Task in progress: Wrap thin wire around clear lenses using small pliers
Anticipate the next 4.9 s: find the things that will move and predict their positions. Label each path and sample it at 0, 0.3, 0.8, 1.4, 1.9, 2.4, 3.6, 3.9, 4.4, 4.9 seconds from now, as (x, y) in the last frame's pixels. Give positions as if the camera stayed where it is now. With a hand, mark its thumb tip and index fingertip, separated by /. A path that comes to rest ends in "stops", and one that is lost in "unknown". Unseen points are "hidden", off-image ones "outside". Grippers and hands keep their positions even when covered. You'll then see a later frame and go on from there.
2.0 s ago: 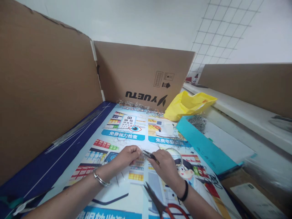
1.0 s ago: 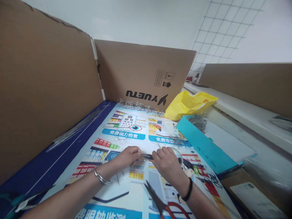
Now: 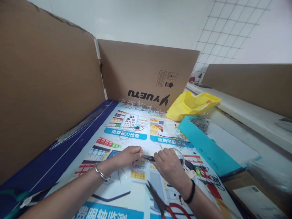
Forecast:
clear lens with thin wire: (142, 159) (142, 159) (140, 160) (141, 160) (142, 160) (141, 159) (139, 151) (141, 154) (144, 157) (141, 155)
left hand: (144, 154)/(141, 159) (145, 154)/(141, 159) (145, 151)/(143, 157) (145, 150)/(145, 155) (145, 150)/(143, 155) (144, 151)/(142, 155) (139, 145)/(139, 147) (142, 149)/(141, 152) (144, 154)/(142, 157) (140, 149)/(139, 154)

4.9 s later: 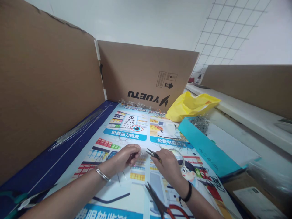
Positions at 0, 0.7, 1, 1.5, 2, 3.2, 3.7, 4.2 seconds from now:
clear lens with thin wire: (141, 156) (142, 161) (142, 161) (142, 162) (142, 160) (139, 153) (142, 153) (143, 157)
left hand: (140, 150)/(139, 155) (143, 156)/(141, 159) (144, 156)/(141, 160) (145, 155)/(141, 159) (145, 150)/(142, 155) (138, 146)/(137, 150) (140, 150)/(141, 152) (144, 154)/(143, 157)
right hand: (153, 157)/(156, 158) (149, 162)/(152, 162) (149, 163)/(152, 162) (148, 163)/(152, 163) (150, 159)/(153, 161) (151, 159)/(154, 159) (152, 157)/(156, 159) (152, 157)/(156, 158)

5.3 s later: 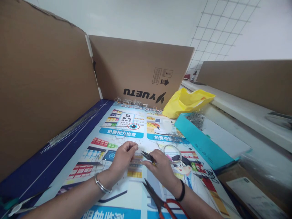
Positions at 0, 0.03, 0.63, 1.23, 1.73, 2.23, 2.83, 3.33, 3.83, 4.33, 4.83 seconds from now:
clear lens with thin wire: (138, 151) (138, 152) (138, 150) (142, 159) (143, 156) (143, 157) (139, 151) stops
left hand: (138, 146)/(137, 149) (138, 147)/(137, 149) (138, 147)/(137, 150) (144, 153)/(141, 158) (143, 150)/(140, 155) (143, 152)/(140, 156) (138, 148)/(136, 151) (137, 146)/(135, 148) stops
right hand: (143, 161)/(150, 161) (143, 161)/(150, 161) (143, 161)/(149, 161) (146, 156)/(151, 158) (150, 156)/(155, 159) (150, 156)/(155, 161) (148, 157)/(153, 163) stops

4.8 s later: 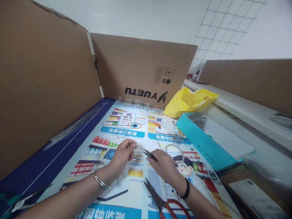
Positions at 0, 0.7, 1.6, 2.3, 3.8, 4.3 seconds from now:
small dark pliers: (151, 156) (152, 155) (151, 157) (150, 158) (156, 150) (157, 148)
clear lens with thin wire: (138, 150) (139, 150) (142, 155) (141, 155) (143, 154) (143, 153)
left hand: (137, 144)/(135, 147) (139, 146)/(137, 147) (143, 152)/(141, 153) (142, 153)/(140, 155) (143, 152)/(140, 153) (143, 150)/(140, 152)
right hand: (149, 158)/(153, 161) (150, 157)/(153, 160) (149, 158)/(152, 162) (149, 160)/(151, 162) (152, 153)/(152, 153) (152, 151)/(149, 148)

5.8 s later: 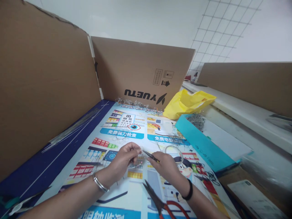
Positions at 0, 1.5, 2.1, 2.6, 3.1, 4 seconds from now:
left hand: (141, 150)/(139, 152) (144, 158)/(142, 161) (145, 158)/(143, 162) (142, 154)/(140, 159) (140, 157)/(140, 161) (142, 156)/(141, 160)

